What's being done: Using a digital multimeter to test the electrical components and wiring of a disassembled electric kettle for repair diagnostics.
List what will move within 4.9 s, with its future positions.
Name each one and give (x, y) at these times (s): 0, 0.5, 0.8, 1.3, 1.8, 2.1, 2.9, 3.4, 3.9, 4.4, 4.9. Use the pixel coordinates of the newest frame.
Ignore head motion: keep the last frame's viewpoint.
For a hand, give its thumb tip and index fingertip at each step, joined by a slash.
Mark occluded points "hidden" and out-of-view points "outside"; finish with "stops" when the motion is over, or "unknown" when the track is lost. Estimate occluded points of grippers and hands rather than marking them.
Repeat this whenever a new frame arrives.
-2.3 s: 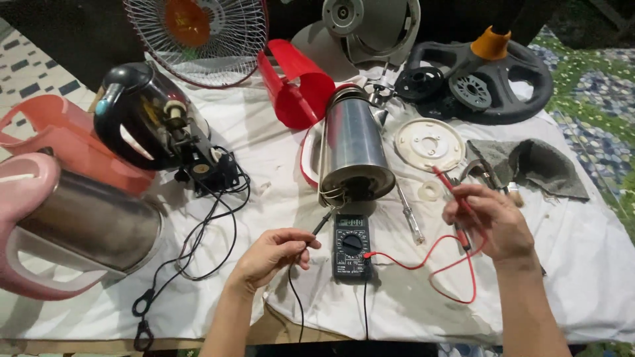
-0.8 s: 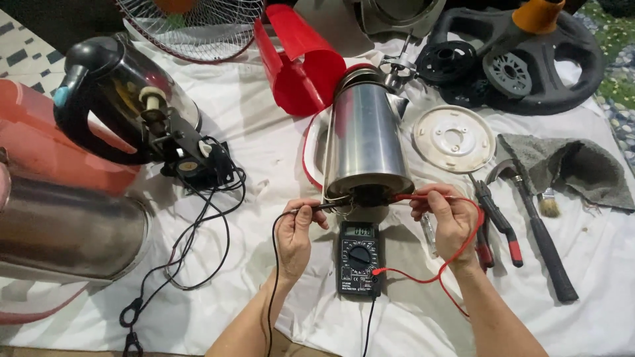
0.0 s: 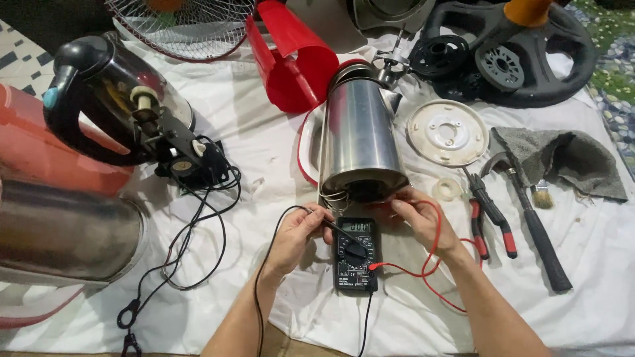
black multimeter probe: (332, 227) (336, 231) (337, 233) (342, 236) (320, 207) (319, 207) (325, 212) stops
red multimeter probe: (395, 200) (390, 213) (391, 213) (395, 208) (418, 195) (414, 194) (409, 196) (409, 196) (413, 196) (412, 195) (407, 196)
black digital multimeter: (356, 255) (359, 261) (360, 262) (364, 262) stops
left hand: (321, 209)/(334, 216) (324, 213)/(335, 221) (327, 215)/(339, 222) (333, 222)/(346, 228) (307, 205)/(320, 204) (305, 207)/(317, 204) (321, 216)/(332, 211) stops
right hand: (392, 202)/(385, 198) (394, 209)/(383, 211) (396, 206)/(385, 211) (401, 202)/(389, 204) (432, 189)/(419, 190) (420, 192)/(407, 190) (414, 195)/(402, 191) (416, 194)/(403, 192) (422, 193)/(409, 193) (427, 191)/(412, 191) (416, 196)/(403, 191)

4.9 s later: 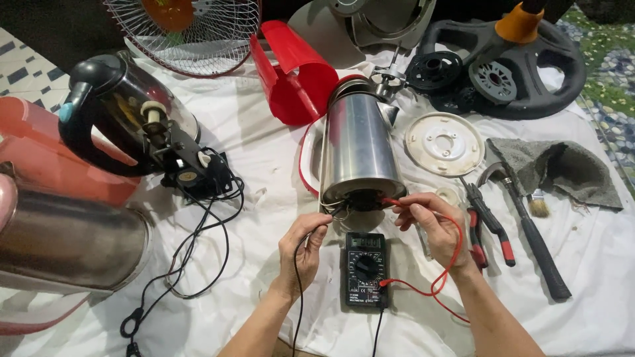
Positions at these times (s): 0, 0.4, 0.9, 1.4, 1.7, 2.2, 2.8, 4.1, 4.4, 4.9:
red multimeter probe: (405, 204) (407, 204) (407, 205) (407, 204) (412, 203) stops
left hand: (323, 224)/(332, 219) (321, 224)/(330, 218) (321, 224)/(330, 218) (321, 223)/(330, 217) (317, 222)/(328, 217) (319, 219)/(329, 214) (316, 218)/(326, 215) (310, 218)/(322, 215) (318, 219)/(328, 214) (316, 218)/(327, 214)

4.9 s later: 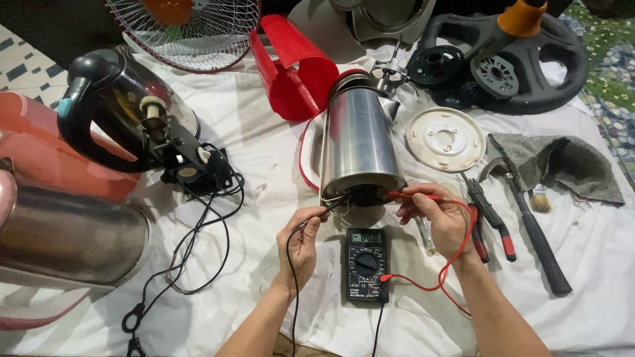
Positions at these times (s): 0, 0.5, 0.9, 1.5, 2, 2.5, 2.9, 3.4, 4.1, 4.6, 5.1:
red multimeter probe: (413, 196) (411, 197) (414, 197) (413, 197) (415, 197) (413, 198) (411, 198) (413, 197) (395, 204) (389, 206) (398, 204)
right hand: (417, 194)/(407, 191) (416, 195)/(405, 190) (418, 194)/(406, 190) (419, 195)/(408, 191) (420, 193)/(409, 190) (415, 195)/(406, 191) (414, 195)/(405, 192) (416, 196)/(405, 192) (400, 208)/(389, 200) (394, 210)/(384, 202) (405, 205)/(393, 200)

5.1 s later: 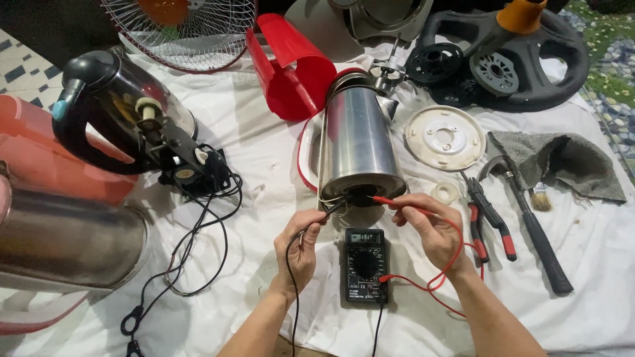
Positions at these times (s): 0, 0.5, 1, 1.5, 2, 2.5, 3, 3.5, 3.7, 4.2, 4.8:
red multimeter probe: (397, 204) (402, 203) (405, 201) (409, 201) (410, 203) (406, 205) (408, 203) (406, 205) (405, 205) (406, 206) (411, 202)

